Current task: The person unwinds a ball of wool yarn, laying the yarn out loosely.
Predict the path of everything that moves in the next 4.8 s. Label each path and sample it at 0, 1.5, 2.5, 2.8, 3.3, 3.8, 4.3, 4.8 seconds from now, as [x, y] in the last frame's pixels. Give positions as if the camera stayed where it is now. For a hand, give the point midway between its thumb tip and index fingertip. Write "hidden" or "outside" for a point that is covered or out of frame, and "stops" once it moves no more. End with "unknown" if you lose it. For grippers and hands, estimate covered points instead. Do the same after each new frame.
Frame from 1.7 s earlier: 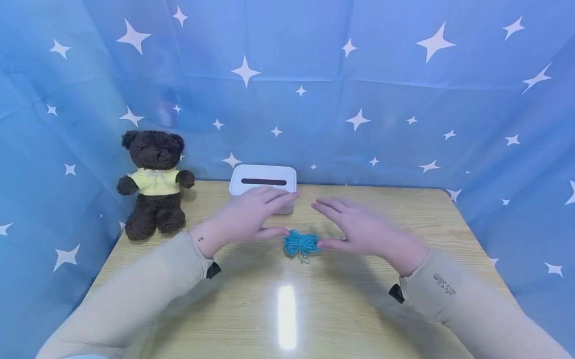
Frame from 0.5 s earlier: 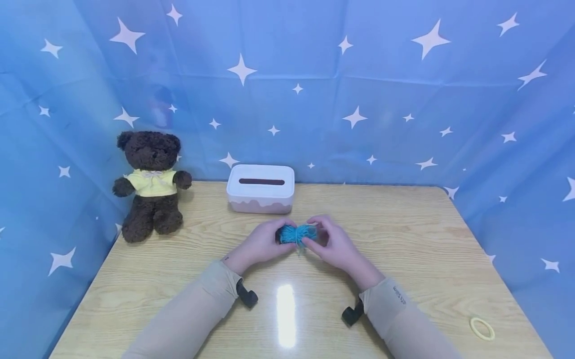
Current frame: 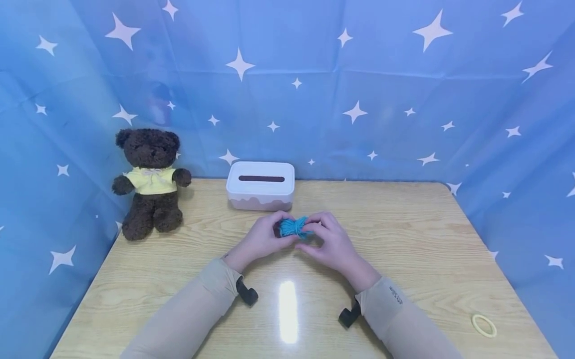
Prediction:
turquoise ball of yarn: [294, 227] [290, 222] [280, 223] [280, 224] [279, 218] [280, 220] stops
left hand: [302, 231] [299, 223] [298, 213] [300, 221] [295, 211] [295, 221] [299, 223] [299, 226]
right hand: [306, 240] [311, 231] [317, 228] [322, 225] [331, 220] [335, 219] [339, 218] [349, 215]

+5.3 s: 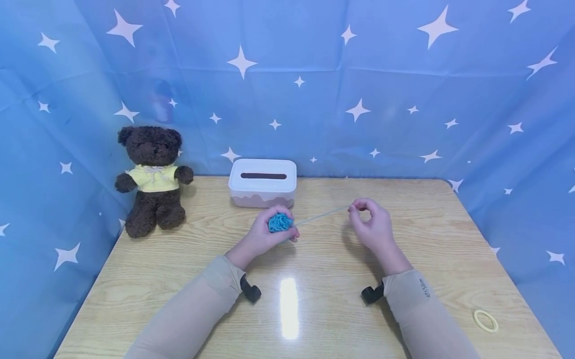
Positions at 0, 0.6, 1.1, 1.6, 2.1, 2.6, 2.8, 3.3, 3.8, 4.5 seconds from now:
left hand: [301, 225] [299, 224] [298, 222] [295, 211] [299, 214] [301, 216] [302, 216] [303, 217] [299, 221] [299, 222]
right hand: [359, 209] [371, 205] [379, 206] [391, 206] [376, 217] [311, 222] [309, 229] [306, 233] [320, 226] [338, 217]

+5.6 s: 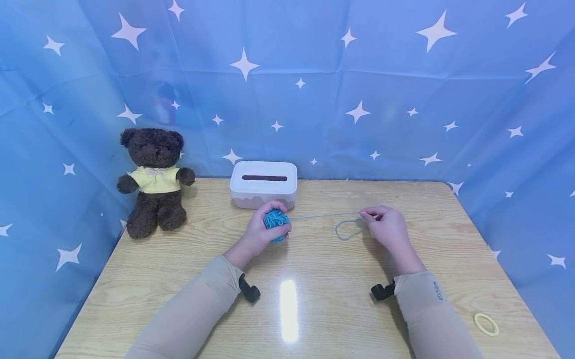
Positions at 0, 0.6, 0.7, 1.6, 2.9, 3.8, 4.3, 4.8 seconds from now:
left hand: [294, 219] [292, 215] [292, 216] [298, 220] [284, 210] [293, 212] [296, 221] [292, 217]
right hand: [368, 213] [366, 224] [363, 225] [305, 227] [360, 220] [302, 223] [315, 220] [331, 216]

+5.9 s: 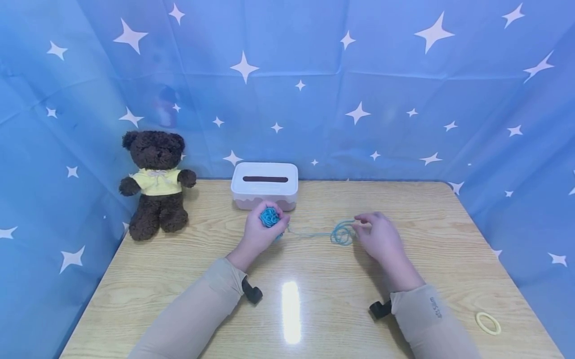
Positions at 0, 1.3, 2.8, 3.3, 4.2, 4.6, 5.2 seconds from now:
right hand: [359, 221] [347, 214] [298, 235] [320, 220] [365, 208] [368, 219] [322, 218]

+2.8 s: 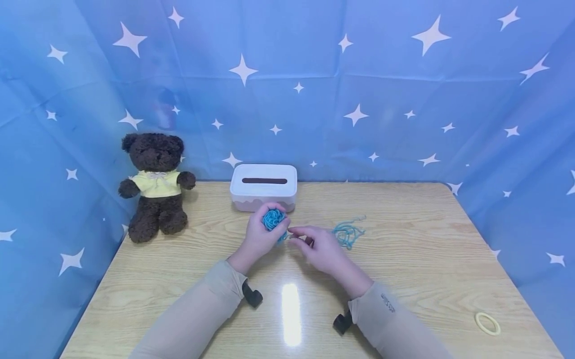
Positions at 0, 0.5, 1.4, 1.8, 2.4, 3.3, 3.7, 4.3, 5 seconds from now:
right hand: [297, 236] [319, 221] [364, 209] [366, 219] [321, 219] [319, 215] [329, 211] [361, 205] [368, 219]

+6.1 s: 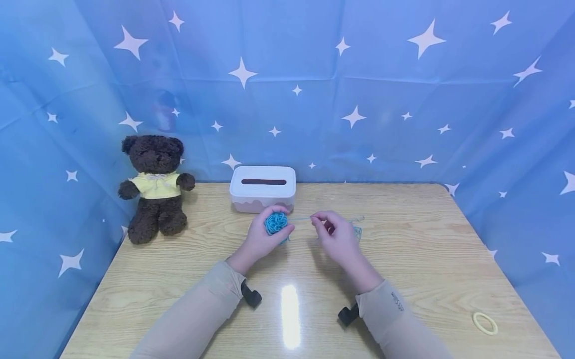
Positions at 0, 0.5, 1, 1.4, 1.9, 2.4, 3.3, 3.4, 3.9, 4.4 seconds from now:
right hand: [319, 221] [352, 210] [372, 216] [360, 217] [298, 232] [317, 220] [371, 208] [375, 209] [370, 222] [313, 226]

